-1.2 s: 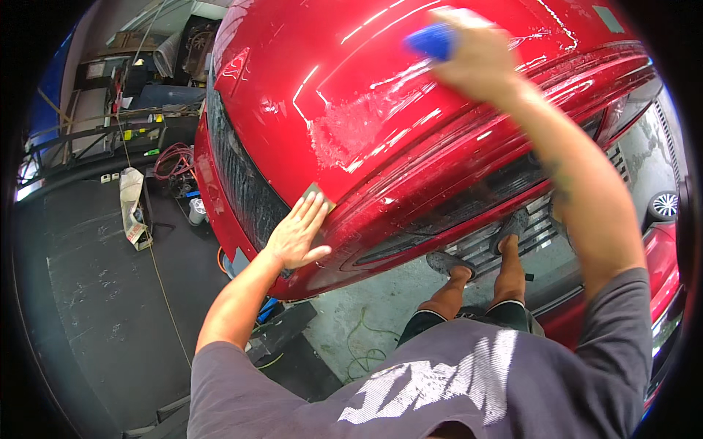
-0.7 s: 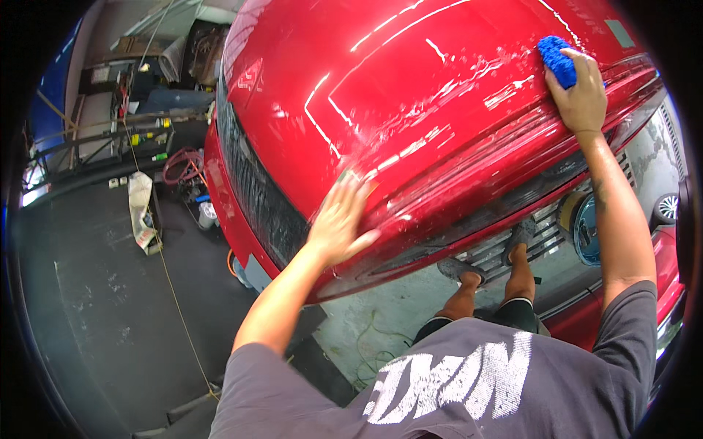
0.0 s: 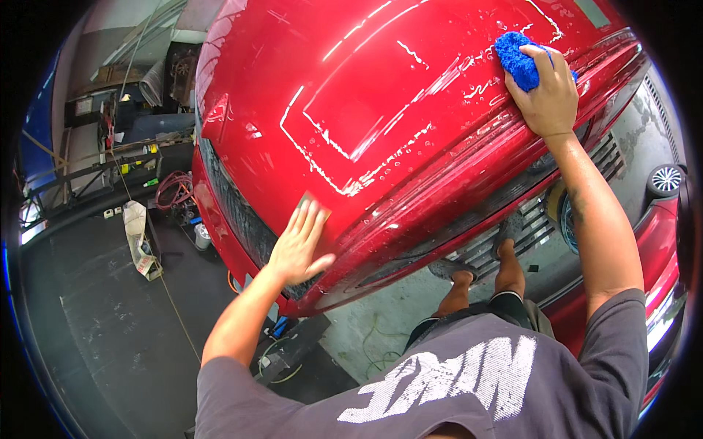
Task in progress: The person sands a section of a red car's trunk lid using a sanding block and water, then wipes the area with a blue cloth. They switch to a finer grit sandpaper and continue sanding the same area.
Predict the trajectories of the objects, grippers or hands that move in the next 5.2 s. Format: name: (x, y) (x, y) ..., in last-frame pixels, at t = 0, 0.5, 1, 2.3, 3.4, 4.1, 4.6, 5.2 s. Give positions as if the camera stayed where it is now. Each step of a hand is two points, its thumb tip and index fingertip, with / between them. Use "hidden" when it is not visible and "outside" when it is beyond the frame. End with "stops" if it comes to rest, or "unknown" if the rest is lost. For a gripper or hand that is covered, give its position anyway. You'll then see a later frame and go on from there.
folded gray-green sandpaper pad: (313, 207) (314, 226) (354, 199) (362, 170) (460, 66) (456, 67) (465, 61) (471, 73)
gray-green sandpaper sheet: (592, 12) (592, 12) (592, 12) (592, 12) (591, 7) hidden (634, 98) outside
left hand: (345, 254)/(333, 202) (341, 262)/(331, 219) (387, 247)/(370, 198) (392, 219)/(376, 169) (491, 122)/(479, 69) (481, 122)/(472, 66) (496, 117)/(481, 64) (512, 118)/(493, 69)
right hand: (511, 70)/(522, 45) (511, 65)/(524, 43) (513, 60)/(524, 37) (498, 75)/(507, 48) (590, 27)/(576, 5) unknown

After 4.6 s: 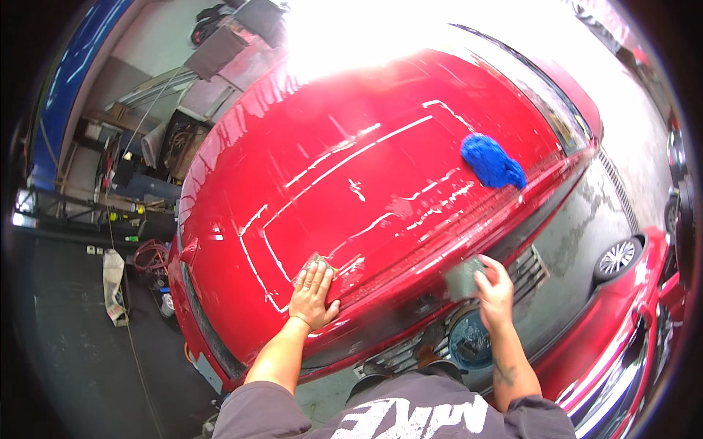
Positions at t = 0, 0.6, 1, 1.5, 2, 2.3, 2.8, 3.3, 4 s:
blue microfiber cloth: (491, 161) (491, 161) (479, 154) (335, 225) (526, 163) stops
folded gray-green sandpaper pad: (319, 267) (323, 274) (326, 266) (317, 267) (419, 203) (496, 154) (497, 169) (493, 165) hidden
gray-green sandpaper sheet: (465, 279) (264, 93) hidden hidden hidden hidden hidden hidden hidden
left hand: (336, 303)/(328, 270) (345, 305)/(336, 273) (341, 306)/(333, 273) (331, 304)/(321, 270) (418, 258)/(424, 211) (496, 197)/(497, 161) (484, 216)/(490, 183) (482, 205)/(486, 173) (489, 183)/(490, 151)
right hand: (476, 277)/(481, 260) (290, 122)/(296, 115) (453, 143)/(471, 127) (349, 228)/(347, 216) (516, 170)/(530, 162) stops

